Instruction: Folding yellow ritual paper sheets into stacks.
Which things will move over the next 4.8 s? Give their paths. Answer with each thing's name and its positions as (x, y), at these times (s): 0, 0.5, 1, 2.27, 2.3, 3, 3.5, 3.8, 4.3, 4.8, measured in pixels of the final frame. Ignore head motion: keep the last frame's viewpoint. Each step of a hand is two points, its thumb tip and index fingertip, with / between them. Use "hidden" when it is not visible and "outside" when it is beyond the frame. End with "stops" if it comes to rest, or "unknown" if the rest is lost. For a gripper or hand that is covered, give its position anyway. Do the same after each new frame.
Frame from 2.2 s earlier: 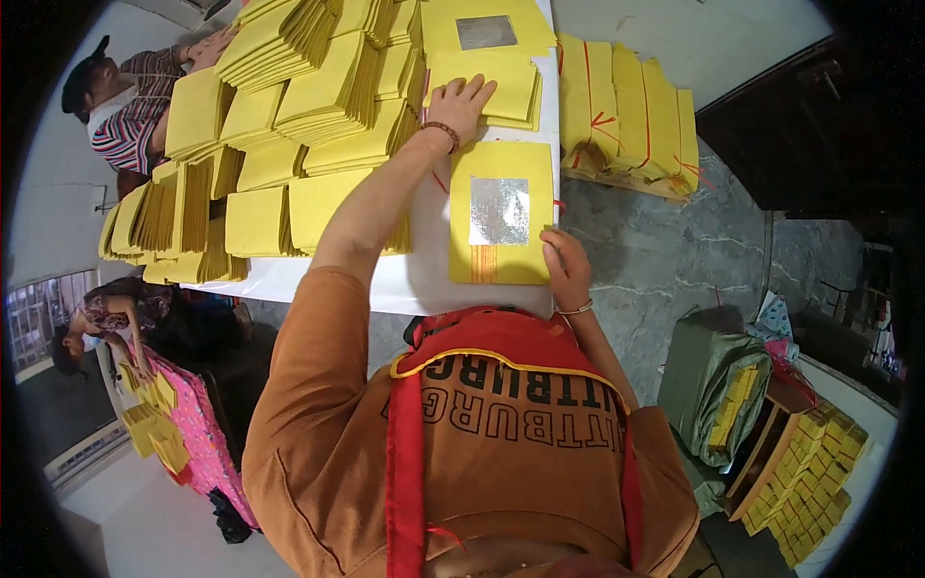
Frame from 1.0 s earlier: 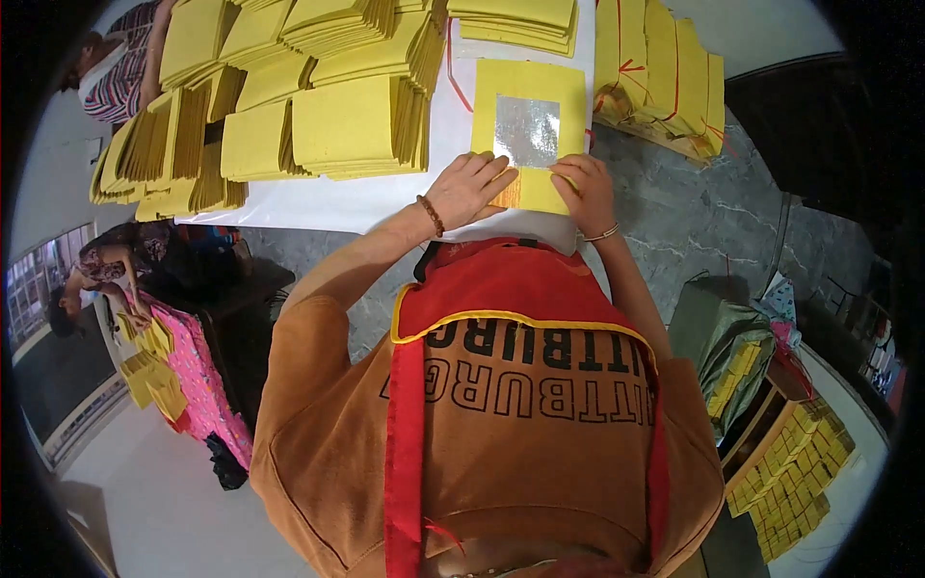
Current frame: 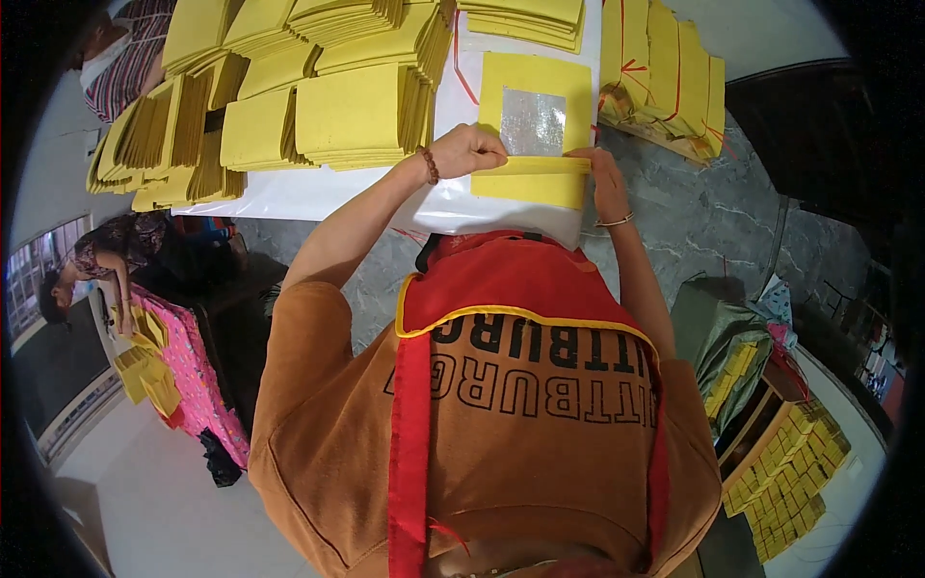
yellow ritual paper sheets with silver foil: (533, 121) (534, 119) (542, 131) (534, 153) (533, 154) (528, 153) outside outside stops
left hand: (501, 161)/(503, 160) (503, 159)/(505, 157) (489, 147)/(505, 132) (525, 160)/(520, 117) (533, 167)/(529, 121) (528, 183)/(541, 146) outside (501, 28)/outside (511, 32)/outside (515, 197)/(530, 166)
right hand: (594, 155)/(573, 158) (568, 179)/(572, 156) (587, 172)/(593, 145) (558, 161)/(571, 138) (558, 161)/(571, 139) (552, 179)/(552, 151) (615, 174)/(594, 158) (590, 173)/(585, 160) (557, 168)/(558, 144) (576, 155)/(572, 143)

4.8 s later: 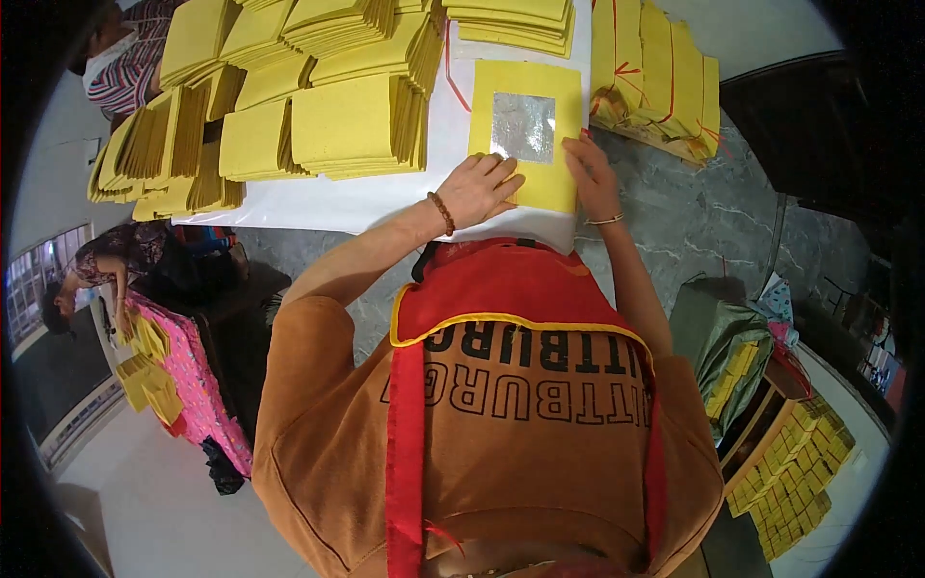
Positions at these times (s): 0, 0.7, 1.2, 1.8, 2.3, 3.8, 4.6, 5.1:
yellow ritual paper sheets with silver foil: (523, 134) (524, 125) (523, 124) (523, 128) (524, 127) (520, 177) (524, 156) (526, 163)
left hand: (509, 203)/(523, 172) (504, 165)/(503, 167) (504, 161)/(504, 164) (500, 210)/(524, 184) (504, 182)/(502, 176) (471, 214)/(490, 204) (486, 157)/(473, 137) (530, 178)/(536, 145)
right hand: (569, 159)/(564, 147) (591, 156)/(574, 153) (572, 177)/(573, 158) (570, 173)/(570, 162) (575, 170)/(572, 160) (549, 228)/(541, 212) (552, 178)/(565, 151) (552, 179)/(564, 154)

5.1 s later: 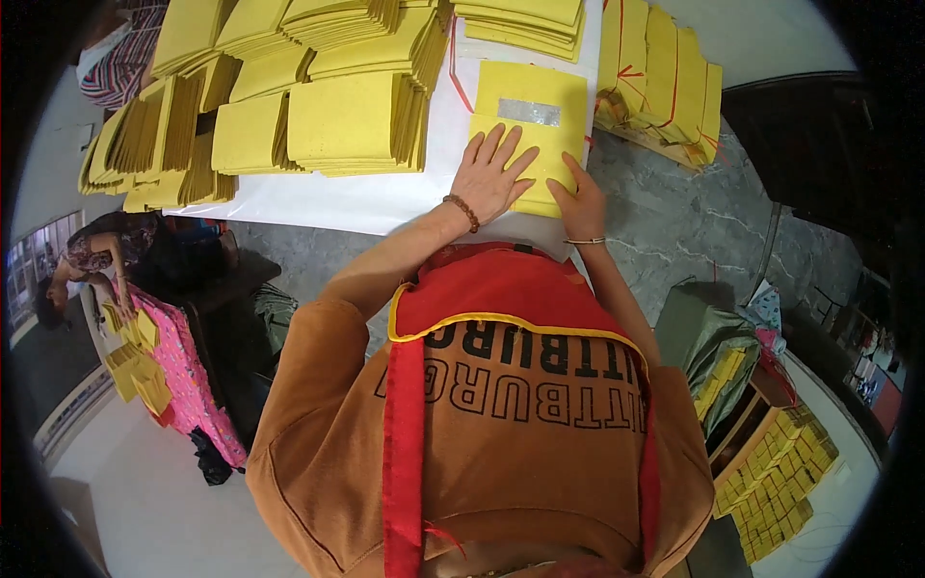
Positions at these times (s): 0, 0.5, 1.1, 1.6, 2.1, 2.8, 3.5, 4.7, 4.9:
yellow ritual paper sheets with silver foil: (526, 166) (525, 165) outside (525, 3) (526, 4) outside stops
yellow ritual paper sheets with silver foil: (530, 97) (530, 97) (530, 97) (530, 97) (530, 97) (530, 97) (531, 144) stops
left hand: (530, 182)/(537, 149) (525, 203)/(535, 161) (502, 11)/outside (495, 34)/(535, 3) (498, 31)/outside (506, 205)/(527, 180) (506, 164)/(503, 167) (494, 209)/(520, 184) (495, 205)/(516, 183)
right hand: (551, 183)/(565, 158) (531, 223)/(540, 185) (616, 192)/(594, 179) (594, 184)/(583, 176) (579, 172)/(581, 157) (567, 178)/(564, 164) (591, 156)/(574, 156) (573, 173)/(571, 162) (574, 174)/(571, 163)

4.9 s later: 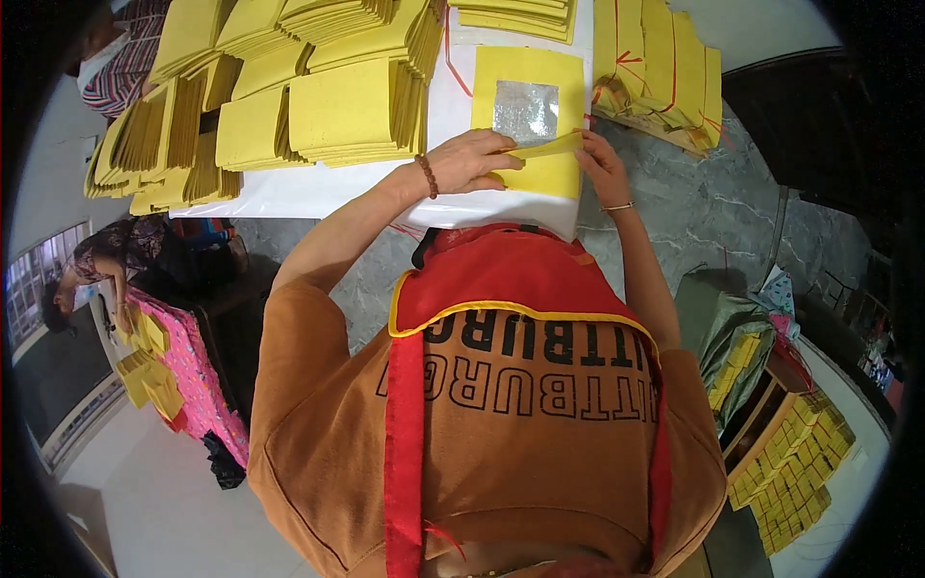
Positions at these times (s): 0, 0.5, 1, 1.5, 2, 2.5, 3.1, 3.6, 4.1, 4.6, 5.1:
yellow ritual paper sheets with silver foil: (526, 113) (528, 107) (532, 125) (528, 153) (527, 148) (524, 146) (522, 147) (524, 151) (513, 121) (506, 52) (493, 78)
yellow ritual paper sheets with silver foil: hidden (526, 82) (526, 82) (526, 82) (526, 82) (526, 82) (526, 82) (526, 82) (526, 82) (557, 129) (621, 161)
left hand: (499, 188)/(519, 164) (503, 146)/(500, 129) (475, 158)/(495, 143) (483, 173)/(481, 165) (484, 149)/(473, 145) (484, 142)/(469, 126) (541, 176)/(548, 138) (535, 193)/(542, 147) (520, 150)/(522, 124) (478, 84)/(479, 51) (508, 113)/(521, 81)
right hand: (577, 155)/(573, 145) (573, 151)/(574, 138) (591, 164)/(589, 148) (567, 188)/(571, 181) (569, 157)/(575, 156) (566, 155)/(576, 152) (551, 168)/(574, 135) (569, 165)/(566, 146) (583, 123)/(580, 119) (598, 135)/(601, 125) (630, 174)/(621, 158)

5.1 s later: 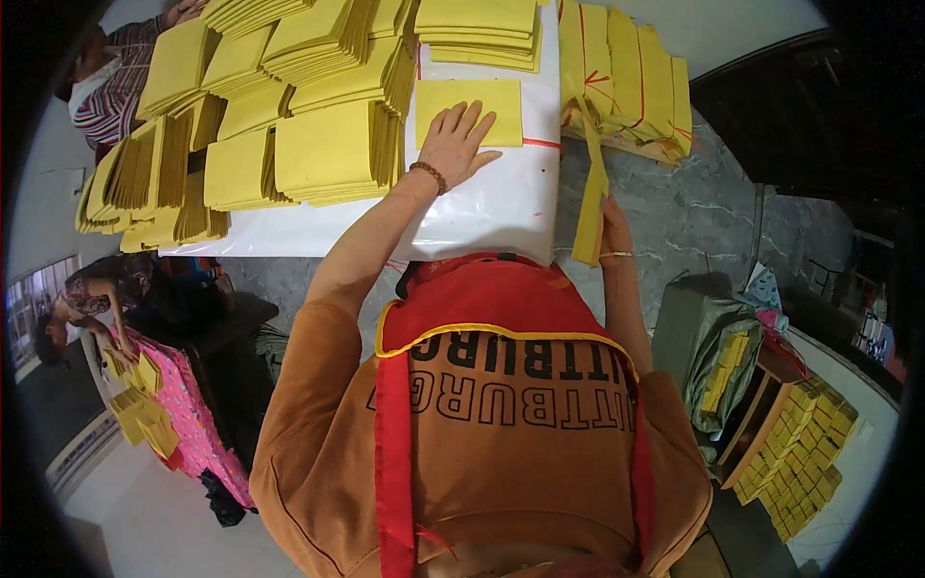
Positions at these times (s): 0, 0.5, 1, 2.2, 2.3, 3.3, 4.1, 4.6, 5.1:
yellow ritual paper sheets with silver foil: (593, 185) (530, 180) (501, 198) (505, 188) (506, 188) (501, 188) (501, 190) (499, 183) (503, 192)
left hand: (484, 145)/(494, 114) (449, 162)/(472, 132) (455, 218)/(473, 187) (471, 197)/(459, 201) (470, 192)/(456, 199) (454, 145)/(451, 159) (497, 207)/(481, 165) (497, 208)/(490, 167) (490, 218)/(515, 186)
right hand: (603, 195)/(595, 180) (570, 186)/(566, 174) (542, 196)/(550, 170) (542, 208)/(551, 186) (542, 205)/(557, 178) (539, 202)/(546, 181) (538, 206)/(545, 185) (498, 218)/(505, 185) (554, 194)/(550, 182)

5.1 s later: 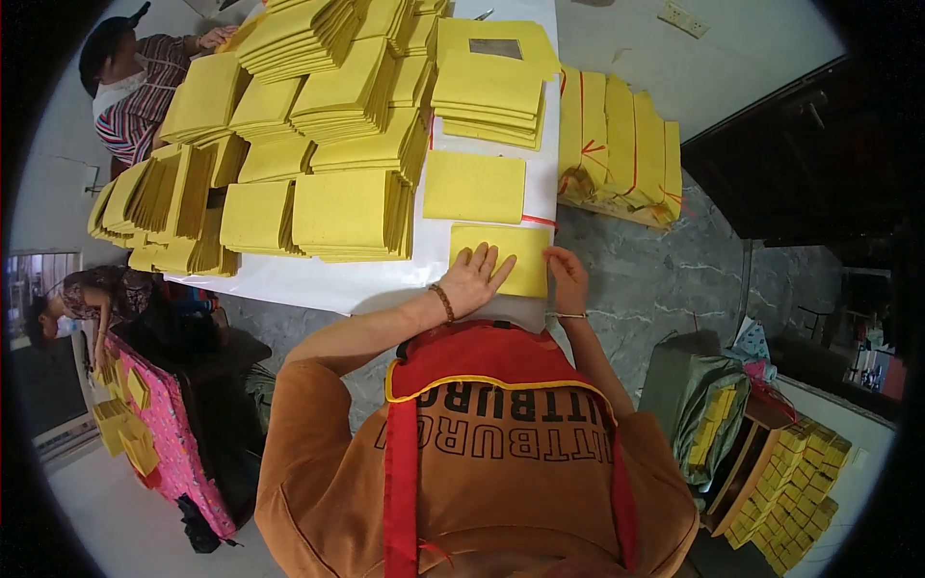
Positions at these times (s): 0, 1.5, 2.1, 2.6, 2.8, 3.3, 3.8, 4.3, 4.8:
yellow ritual paper sheets with silver foil: (500, 260) (477, 185) stops
stack of folded yellow papers: (488, 98) (488, 98) (492, 101) (488, 99) (485, 85) (546, 85) (548, 103) (546, 96) (600, 99)
left hand: (487, 282)/(511, 254) (489, 210)/(485, 176) (465, 99)/(471, 113) (494, 98)/(452, 107) (489, 94)/(446, 86) (531, 116)/(495, 58) (532, 146)/(489, 70) (530, 143)/(501, 71) (580, 106)/(562, 71)
right hand: (547, 262)/(543, 250) (507, 201)/(510, 179) (515, 96)/(533, 82) (513, 105)/(535, 88) (523, 106)/(543, 80) (559, 132)/(554, 94) (551, 155)/(549, 121) (535, 129)/(540, 95) unknown

